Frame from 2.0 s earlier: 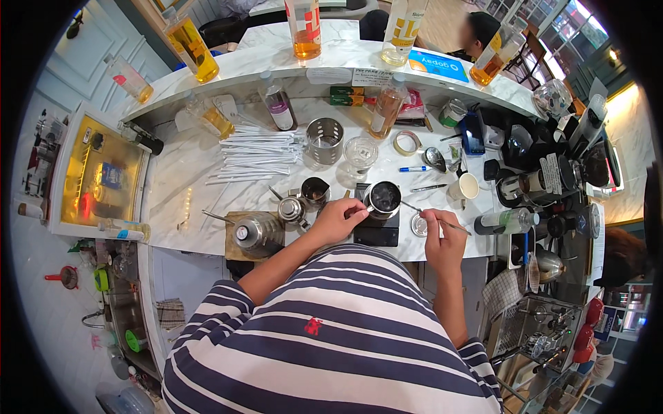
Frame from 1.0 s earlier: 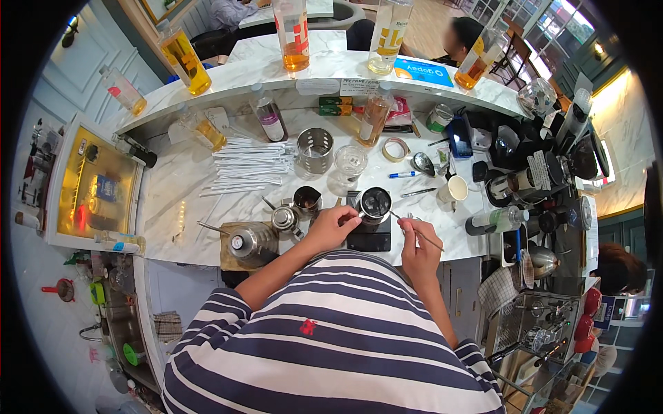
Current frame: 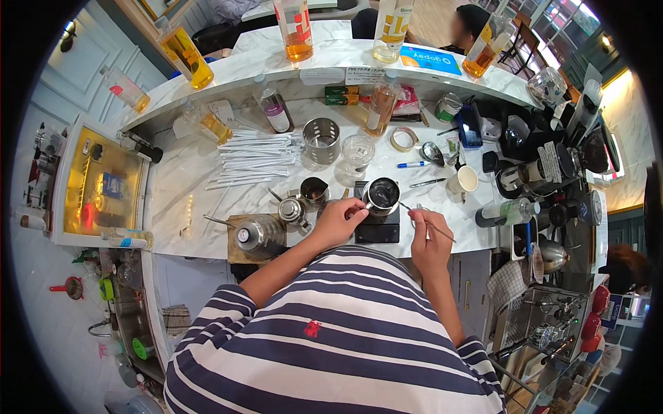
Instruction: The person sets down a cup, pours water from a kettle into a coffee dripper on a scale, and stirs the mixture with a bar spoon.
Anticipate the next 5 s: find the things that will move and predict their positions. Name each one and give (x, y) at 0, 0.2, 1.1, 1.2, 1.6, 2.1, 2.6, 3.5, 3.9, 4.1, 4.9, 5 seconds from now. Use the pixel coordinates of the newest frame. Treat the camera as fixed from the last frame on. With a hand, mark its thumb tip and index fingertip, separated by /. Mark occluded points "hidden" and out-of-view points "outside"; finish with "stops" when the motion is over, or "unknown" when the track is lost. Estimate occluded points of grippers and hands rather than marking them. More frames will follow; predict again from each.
long metal bar spoon: (420, 216) (422, 213) (422, 215) (418, 214) (419, 211) (428, 209) (421, 207) (430, 199) (430, 199) (424, 202) (421, 201) (427, 198)
right hand: (419, 212)/(415, 210) (420, 212)/(418, 211) (418, 210)/(414, 209) (414, 210)/(412, 209) (414, 209)/(414, 209) (420, 207)/(420, 207) (417, 204)/(417, 204) (421, 197)/(421, 196) (422, 197)/(421, 197) (418, 199)/(416, 199) (418, 197)/(413, 197) (421, 194)/(417, 195)

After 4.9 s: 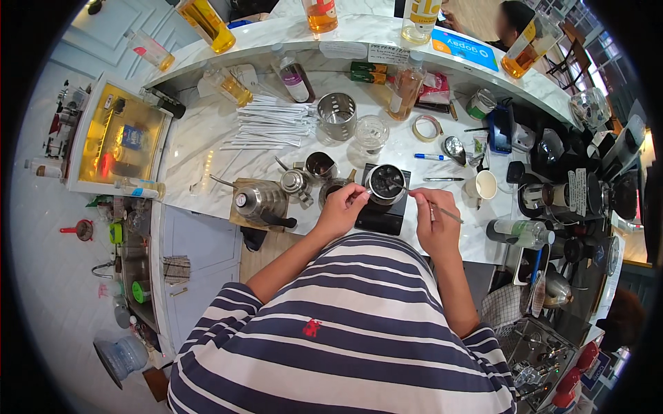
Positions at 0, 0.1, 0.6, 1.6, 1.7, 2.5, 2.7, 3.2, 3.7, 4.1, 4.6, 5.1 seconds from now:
long metal bar spoon: (424, 199) (430, 198) (433, 200) (450, 217) (454, 220) (371, 228) (367, 228) (371, 222) (368, 210) (366, 210) (371, 214) (371, 214)
left hand: (366, 193)/(365, 193) (366, 194)/(365, 193) (363, 195)/(364, 187) (345, 214)/(346, 204) (336, 213)/(337, 203) (306, 223)/(311, 215) (302, 226)/(307, 218) (300, 226)/(304, 218) (295, 227)/(300, 220) (294, 229)/(299, 220) (302, 227)/(305, 218) (342, 223)/(345, 214)
right hand: (420, 194)/(416, 193) (425, 192)/(421, 191) (426, 195)/(423, 193) (461, 212)/(450, 208) (474, 219)/(457, 212) (397, 230)/(387, 225) (391, 229)/(381, 224) (393, 219)/(381, 221) (391, 206)/(379, 208) (388, 209)/(377, 211) (401, 236)/(400, 236) (425, 225)/(436, 218)

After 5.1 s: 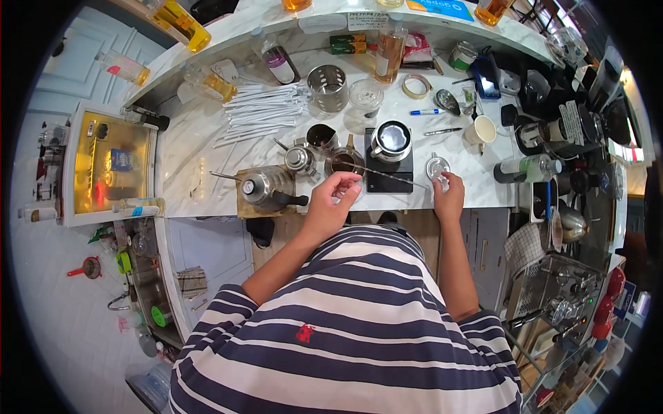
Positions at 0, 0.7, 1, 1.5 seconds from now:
round metal dripper lid: (437, 169) (434, 169) (440, 163) (429, 127)
left hand: (357, 186)/(358, 178) (372, 185)/(371, 179) (365, 177)/(365, 171) (367, 155)/(364, 148)
right hand: (434, 179)/(443, 171) (423, 175)/(432, 148) (429, 171)/(439, 145) (410, 137)/(432, 108)

